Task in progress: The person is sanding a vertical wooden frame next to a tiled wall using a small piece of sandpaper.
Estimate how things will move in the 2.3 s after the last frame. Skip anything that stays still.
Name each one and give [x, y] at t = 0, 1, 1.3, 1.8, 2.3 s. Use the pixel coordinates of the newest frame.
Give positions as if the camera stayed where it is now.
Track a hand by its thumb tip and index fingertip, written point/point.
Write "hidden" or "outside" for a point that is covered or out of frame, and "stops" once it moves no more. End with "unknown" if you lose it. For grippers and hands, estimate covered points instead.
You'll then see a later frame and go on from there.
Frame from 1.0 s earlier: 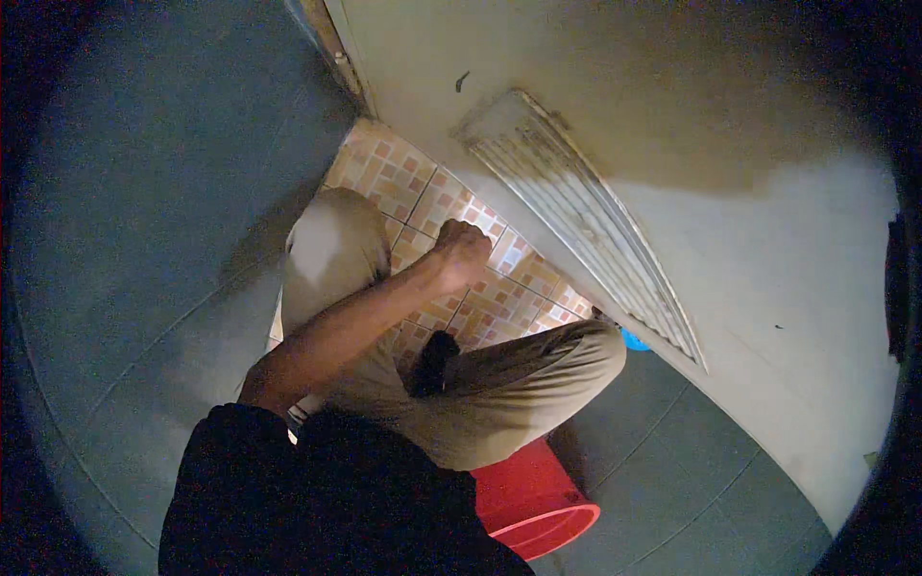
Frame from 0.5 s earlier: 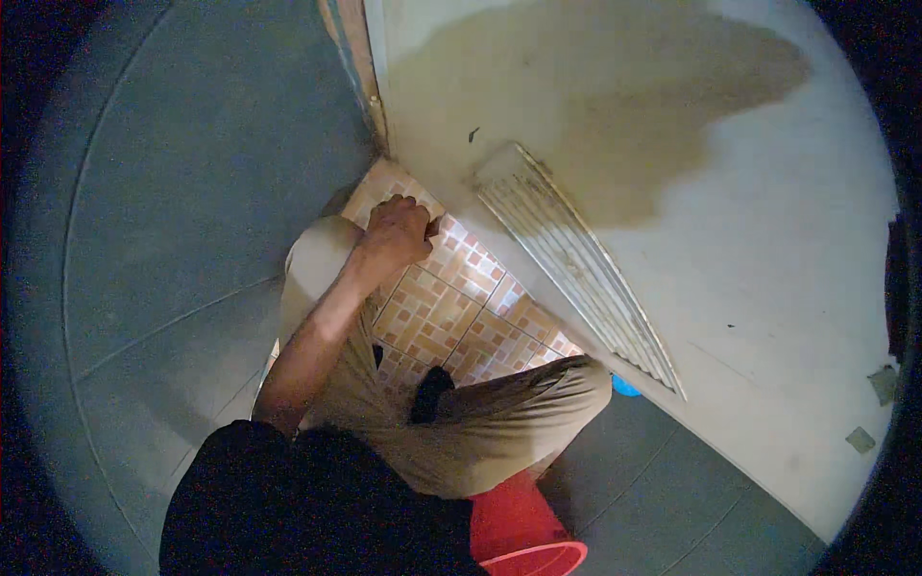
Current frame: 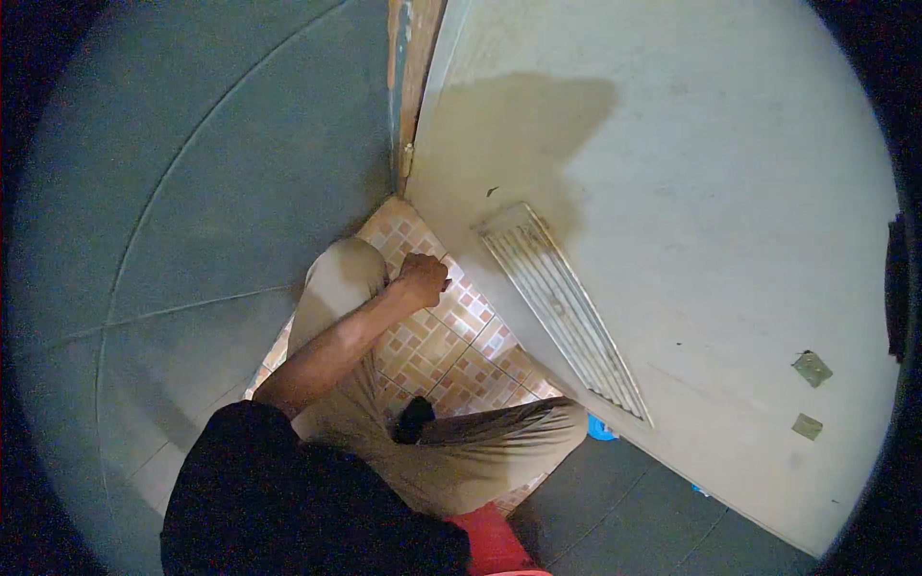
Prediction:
small piece of sandpaper: [447, 284] [476, 298] [461, 321] [424, 297] [399, 312]
left hand: [434, 293]/[432, 281] [459, 309]/[456, 303] [449, 333]/[442, 327] [414, 309]/[409, 303] [394, 336]/[391, 322]
right hand: [472, 445]/[478, 427] [434, 466]/[435, 445] [440, 462]/[438, 440] [537, 430]/[521, 414] [573, 427]/[573, 410]

